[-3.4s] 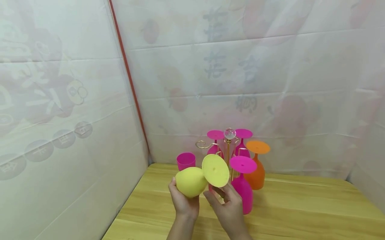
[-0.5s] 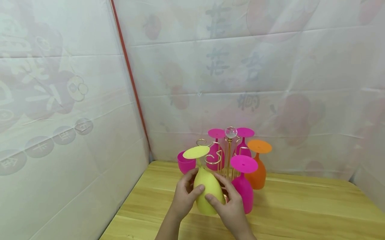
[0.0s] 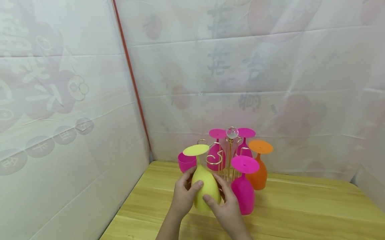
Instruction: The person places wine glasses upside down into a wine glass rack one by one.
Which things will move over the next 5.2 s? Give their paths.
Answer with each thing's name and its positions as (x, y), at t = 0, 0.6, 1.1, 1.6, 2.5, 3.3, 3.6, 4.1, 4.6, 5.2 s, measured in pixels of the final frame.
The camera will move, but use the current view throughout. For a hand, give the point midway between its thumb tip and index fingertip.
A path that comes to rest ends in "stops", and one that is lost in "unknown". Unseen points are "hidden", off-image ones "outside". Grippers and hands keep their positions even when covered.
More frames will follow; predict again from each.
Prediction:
yellow plastic wine glass: (203, 181) (202, 177) (202, 177) (203, 177) (204, 176) (206, 176) (207, 176) (208, 176) (209, 176) (211, 176)
left hand: (202, 175) (202, 173) (204, 174) (206, 175) (207, 176) (208, 177) (209, 178) (210, 178) stops

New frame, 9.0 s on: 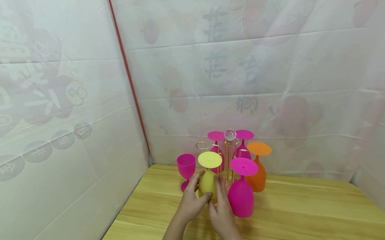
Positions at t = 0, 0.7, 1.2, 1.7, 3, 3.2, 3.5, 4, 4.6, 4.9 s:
left hand: (211, 183) (211, 183) (211, 183) (211, 183) (210, 183) (210, 183) (210, 183) (210, 181) (209, 179) (203, 177)

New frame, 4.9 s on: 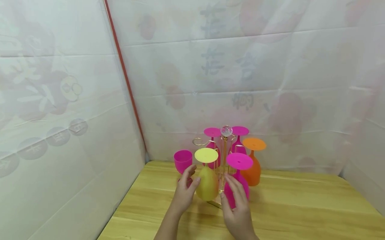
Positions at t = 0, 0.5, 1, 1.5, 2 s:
left hand: (200, 173) (206, 176) stops
right hand: (227, 188) (247, 179) (241, 174) (240, 174) unknown

